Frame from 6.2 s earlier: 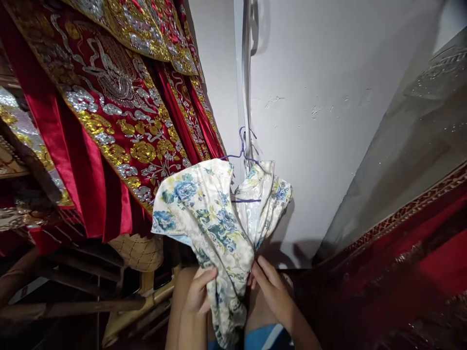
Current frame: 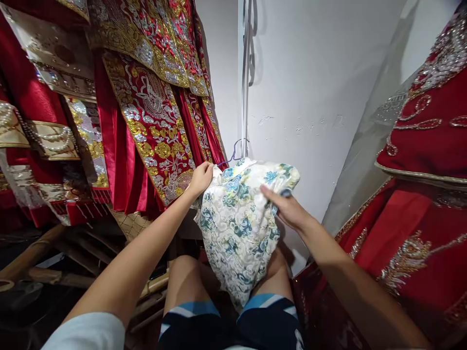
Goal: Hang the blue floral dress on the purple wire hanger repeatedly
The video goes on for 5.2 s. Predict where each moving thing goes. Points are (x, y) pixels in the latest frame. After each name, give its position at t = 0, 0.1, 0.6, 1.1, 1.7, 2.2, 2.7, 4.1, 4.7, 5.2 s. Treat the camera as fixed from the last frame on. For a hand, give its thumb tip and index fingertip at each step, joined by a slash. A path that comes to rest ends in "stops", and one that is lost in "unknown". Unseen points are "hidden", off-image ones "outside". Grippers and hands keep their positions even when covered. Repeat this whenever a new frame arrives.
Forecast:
blue floral dress: (239, 222) (241, 222) (164, 275) (246, 223) (237, 231) (227, 227) (227, 229) (239, 218) (232, 213) (238, 227)
purple wire hanger: (238, 157) (238, 154) (186, 193) (258, 153) (235, 171) stops
left hand: (213, 164)/(214, 172) (217, 162)/(215, 168) (218, 157)/(230, 173) unknown
right hand: (261, 189)/(254, 184) (270, 163)/(257, 166) (251, 194)/(246, 190) (311, 176)/(309, 184) (283, 222)/(289, 212) (234, 240)/(242, 253) (238, 240)/(240, 243) (245, 226)/(244, 233) (248, 175)/(248, 175) (245, 182)/(247, 185)

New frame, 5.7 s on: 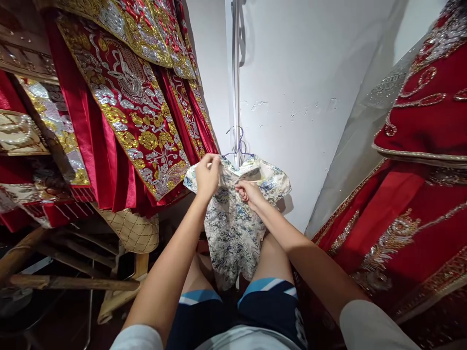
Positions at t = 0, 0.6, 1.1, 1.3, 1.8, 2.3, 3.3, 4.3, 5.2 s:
blue floral dress: (235, 216) (245, 205) (243, 204) (243, 206) (246, 233) (248, 274) (230, 241) (228, 224) (231, 231)
purple wire hanger: (238, 154) (238, 154) (238, 154) (238, 154) (238, 154) (238, 154) (238, 154) (238, 154) (249, 163)
left hand: (216, 158)/(220, 162) (193, 182)/(195, 185) unknown
right hand: (236, 185)/(239, 188) (249, 223)/(254, 230) (233, 225)/(237, 231) (237, 224)/(241, 230) (248, 254)/(255, 258) (252, 230)/(246, 221) (250, 185)/(247, 181) (261, 190)/(268, 197) (255, 189)/(249, 187)

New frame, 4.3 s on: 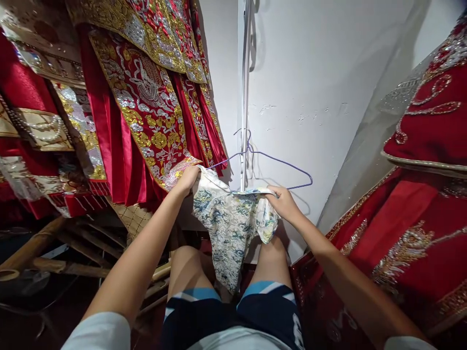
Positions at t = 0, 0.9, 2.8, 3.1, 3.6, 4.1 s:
blue floral dress: (232, 224) (234, 231) (264, 213) (254, 213) (240, 213) (229, 213)
purple wire hanger: (252, 168) (255, 165) (248, 152) (247, 155) (245, 161) (244, 167)
left hand: (201, 168)/(201, 168) (215, 160)/(217, 163) (227, 187)/(228, 158) unknown
right hand: (266, 193)/(272, 200) (260, 191)/(254, 189) (317, 192)/(311, 190) (243, 210)/(243, 188) (257, 223)/(248, 225) (240, 229)/(247, 241)

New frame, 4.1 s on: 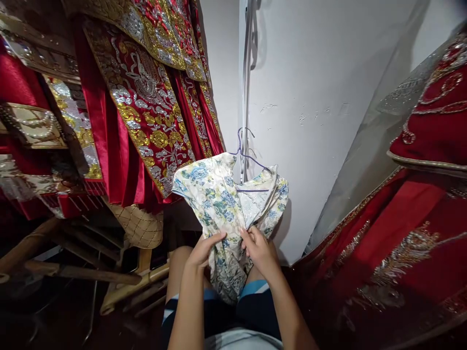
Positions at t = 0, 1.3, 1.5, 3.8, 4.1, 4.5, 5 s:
blue floral dress: (228, 214) (245, 204) (241, 206) (259, 235) (255, 264) (244, 243) (230, 232)
left hand: (227, 232)/(224, 226) (244, 241)/(247, 242) (240, 242)/(243, 247) (258, 239)/(261, 246) (253, 237)/(256, 227) (227, 245)/(210, 253) (186, 214)/(184, 219)
right hand: (240, 230)/(247, 242) (241, 224)/(242, 231) (239, 191)/(239, 196) unknown

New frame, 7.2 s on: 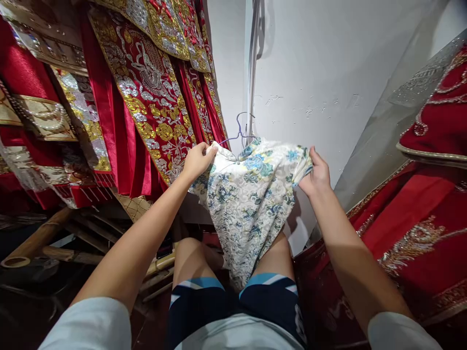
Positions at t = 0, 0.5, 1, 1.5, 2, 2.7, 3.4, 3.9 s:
blue floral dress: (250, 199) (180, 247) (242, 210) (240, 206) (238, 213) (237, 209) (239, 216) (238, 202)
purple wire hanger: (242, 139) (188, 176) (256, 146) (243, 150) (246, 156) stops
left hand: (217, 149)/(210, 157) (200, 143)/(210, 167) unknown
right hand: (310, 146)/(283, 150) (252, 183)/(248, 174) (309, 169)/(305, 173) (305, 168)/(303, 174) (299, 167)/(295, 173) (239, 233)/(245, 237) (253, 230)/(256, 240) (251, 212)/(250, 220)

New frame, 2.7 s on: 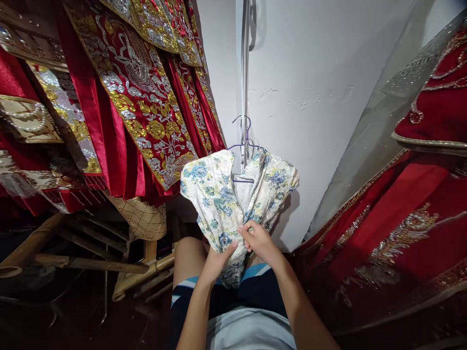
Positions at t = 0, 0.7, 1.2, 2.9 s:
blue floral dress: (235, 206) (237, 212) (236, 199) (239, 215)
left hand: (237, 242)/(232, 229) (212, 233)/(201, 227) (243, 236)/(245, 242) (199, 201)/(201, 200)
right hand: (238, 229)/(244, 234) (251, 226)/(256, 236) (249, 208)/(249, 217) (245, 219)/(248, 226)

